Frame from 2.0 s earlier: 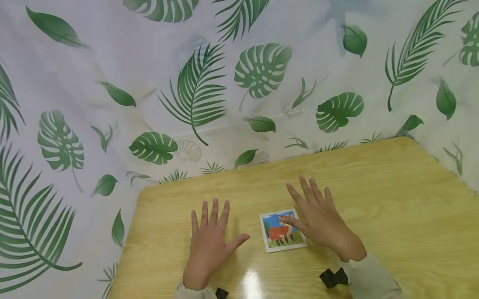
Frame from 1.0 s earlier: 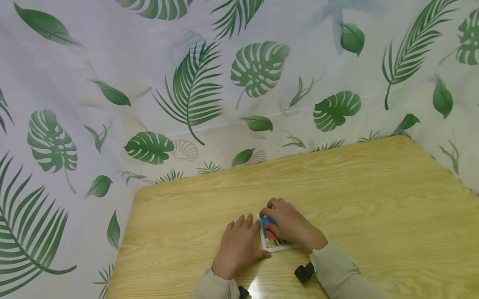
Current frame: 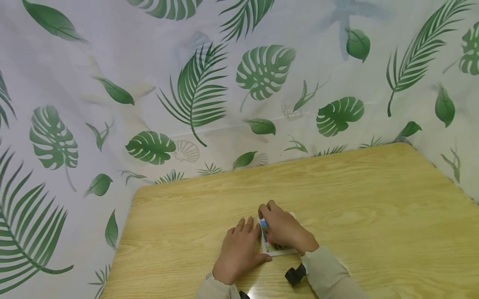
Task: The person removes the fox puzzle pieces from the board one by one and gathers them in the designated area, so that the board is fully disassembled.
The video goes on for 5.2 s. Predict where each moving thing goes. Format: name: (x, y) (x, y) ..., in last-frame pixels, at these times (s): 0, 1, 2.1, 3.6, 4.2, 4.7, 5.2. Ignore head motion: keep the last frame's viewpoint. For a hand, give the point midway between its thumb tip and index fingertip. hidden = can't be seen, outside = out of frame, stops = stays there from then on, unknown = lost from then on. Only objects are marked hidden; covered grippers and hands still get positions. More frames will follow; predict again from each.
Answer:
blue and green corner puzzle piece: (264, 224) (284, 211) (302, 208) stops
blue puzzle piece with orange tab: (278, 223) (278, 223) (278, 223) (265, 223) (263, 225) (264, 225) (268, 221)
right hand: (267, 218) (286, 203) (303, 201) (266, 218) stops

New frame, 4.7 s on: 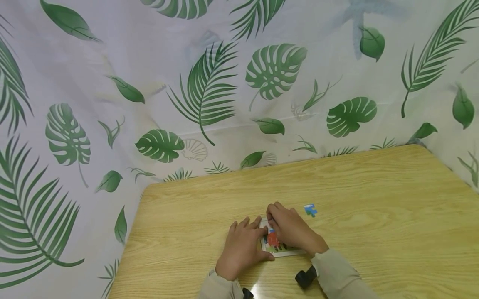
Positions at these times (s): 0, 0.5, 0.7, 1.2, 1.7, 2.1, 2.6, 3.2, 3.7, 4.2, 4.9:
white-framed fox puzzle board: (281, 238) (281, 237) (282, 237) (281, 237) (282, 238) (281, 237) (276, 241) (273, 241) (266, 243) (267, 242) (262, 243)
blue puzzle piece with orange tab: (272, 225) (276, 222) (276, 221) (277, 219) (278, 221) (276, 222) (278, 215) (307, 203) (325, 204) stops
left hand: (276, 236) (277, 236) (277, 236) (277, 236) (278, 236) (278, 236) (274, 243) (278, 242) (273, 244) (273, 244) (268, 244)
right hand: (274, 215) (276, 218) (276, 217) (276, 216) (279, 215) (277, 216) (280, 211) (305, 200) (322, 199) stops

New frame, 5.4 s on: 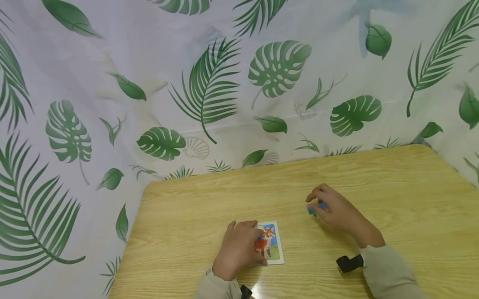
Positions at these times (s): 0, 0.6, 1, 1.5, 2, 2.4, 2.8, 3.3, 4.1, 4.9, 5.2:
left hand: (271, 242) (271, 242) (271, 242) (271, 242) (270, 244) (270, 243) (270, 243) (270, 243) (270, 242) (256, 242) (256, 243)
right hand: (309, 201) (281, 218) (273, 224) (272, 227) stops

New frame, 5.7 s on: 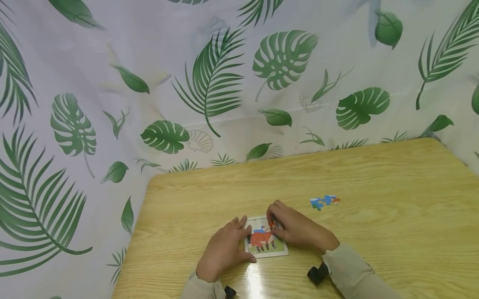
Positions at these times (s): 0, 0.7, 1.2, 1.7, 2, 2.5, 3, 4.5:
white-framed fox puzzle board: (266, 236) (272, 236) stops
fox face corner puzzle piece: (274, 223) (312, 199) (347, 191) (348, 198) (349, 198) (349, 196) hidden (349, 198)
right hand: (274, 218) (309, 198) (342, 190) (342, 195) (342, 195) (343, 192) (318, 193) (264, 225)

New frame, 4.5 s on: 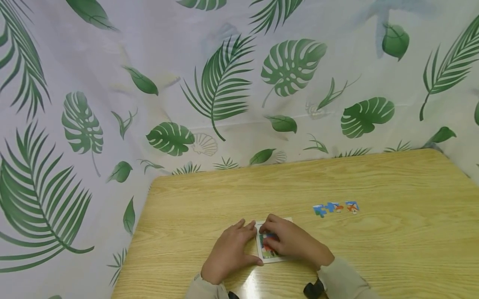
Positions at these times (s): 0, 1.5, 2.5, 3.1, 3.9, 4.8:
green and orange edge puzzle piece: (266, 240) (267, 238) (315, 220) (323, 225) stops
right hand: (267, 230) (269, 229) (315, 211) (323, 217) (309, 209) (274, 229)

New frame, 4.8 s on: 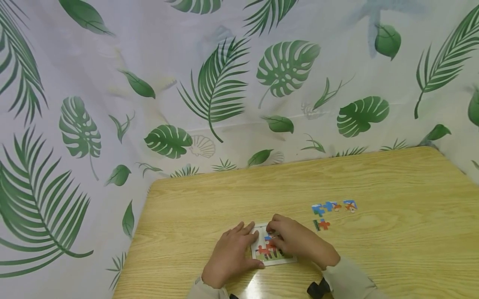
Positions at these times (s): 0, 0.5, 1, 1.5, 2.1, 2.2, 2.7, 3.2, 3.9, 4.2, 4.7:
orange and blue fox body puzzle piece: (270, 241) (271, 241) (270, 241) (272, 240) (277, 237) (279, 235) (297, 224) (319, 213) (339, 221) stops
right hand: (273, 229) (272, 230) (273, 230) (274, 230) (278, 226) (280, 223) (296, 213) (319, 205) (335, 209) stops

